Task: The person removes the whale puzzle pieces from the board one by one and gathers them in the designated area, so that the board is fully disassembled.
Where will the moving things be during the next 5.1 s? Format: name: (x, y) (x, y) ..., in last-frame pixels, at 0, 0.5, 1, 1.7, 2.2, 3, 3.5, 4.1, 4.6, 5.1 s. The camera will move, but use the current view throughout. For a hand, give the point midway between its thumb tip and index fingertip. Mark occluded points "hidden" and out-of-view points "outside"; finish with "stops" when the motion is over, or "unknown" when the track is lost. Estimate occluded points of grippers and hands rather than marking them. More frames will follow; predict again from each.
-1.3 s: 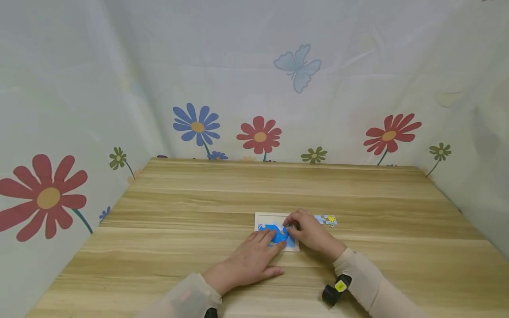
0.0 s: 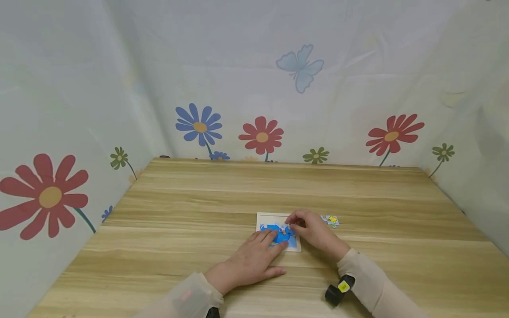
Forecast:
puzzle piece with whale tail: (289, 228) (290, 228) (297, 221) (316, 220) (329, 226) (341, 234) stops
right hand: (283, 223) (286, 219) (292, 213) (310, 212) (321, 217) (333, 225) (332, 226) (331, 223) (326, 216) (316, 210)

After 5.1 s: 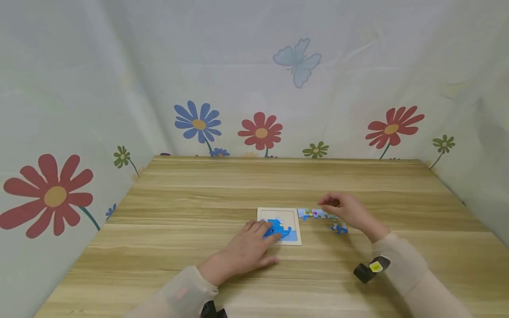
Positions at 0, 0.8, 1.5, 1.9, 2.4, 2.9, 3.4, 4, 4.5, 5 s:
puzzle piece with whale back: (278, 223) (278, 223) (278, 223) (276, 223) (277, 224) (276, 223) (277, 223) (276, 222) (280, 219) (290, 214)
right hand: (314, 205) (289, 208) (275, 215) (273, 217) (272, 218) (272, 217) (273, 217) (273, 214) (276, 210) (286, 204)

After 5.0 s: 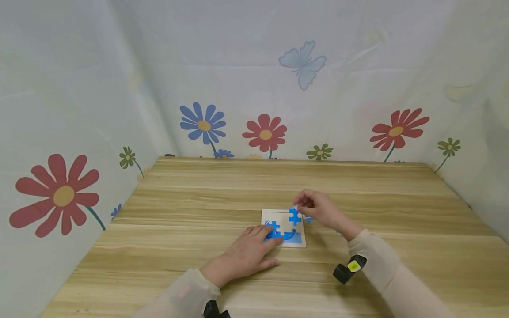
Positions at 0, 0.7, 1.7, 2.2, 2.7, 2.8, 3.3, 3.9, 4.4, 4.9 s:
puzzle piece with whale back: (295, 216) (308, 217) (320, 226) (325, 229) stops
right hand: (291, 205) (304, 206) (315, 214) (319, 218) (322, 220) (322, 220) (321, 219) (314, 210) (300, 210) (283, 214)

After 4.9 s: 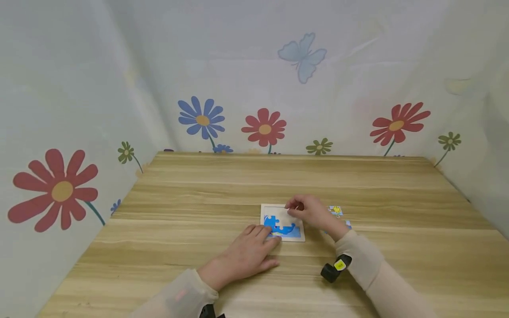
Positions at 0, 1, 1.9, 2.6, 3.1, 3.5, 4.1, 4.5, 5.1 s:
puzzle piece with whale head: (270, 221) (269, 221) (269, 220) (269, 219) (275, 214) (283, 209) (296, 211) (305, 218) (310, 224)
right hand: (282, 209) (269, 217) (269, 216) (268, 213) (273, 209) (281, 204) (294, 204) (302, 210) (306, 216)

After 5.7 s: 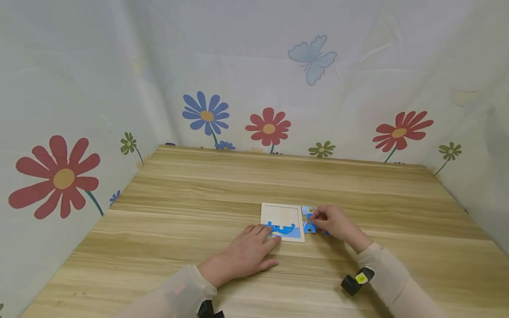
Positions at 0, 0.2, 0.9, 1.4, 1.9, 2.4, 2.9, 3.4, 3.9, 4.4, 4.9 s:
light blue corner puzzle piece: (293, 232) (293, 232) (293, 232) (293, 232) (294, 231) (294, 231) (294, 232) (295, 231) (297, 229) (304, 223) (312, 224)
right hand: (306, 220) (305, 220) (300, 218) (291, 221) (288, 224) (288, 223) (289, 222) (289, 221) (292, 218) (298, 213) (307, 214)

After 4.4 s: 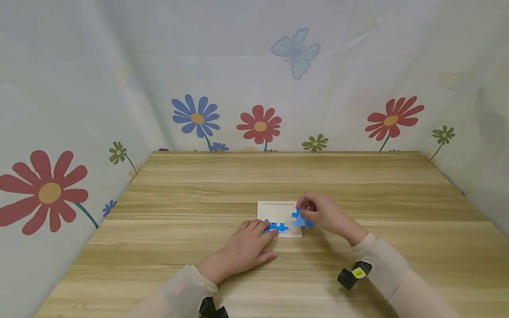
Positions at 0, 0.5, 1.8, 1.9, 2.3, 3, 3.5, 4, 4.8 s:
light blue corner puzzle piece: (299, 219) (307, 220) (335, 226) (337, 228) (344, 232) (346, 235) (347, 235) (347, 235) hidden
right hand: (293, 209) (302, 210) (328, 216) (330, 217) (335, 222) (337, 224) (327, 213) (313, 208) (290, 214)

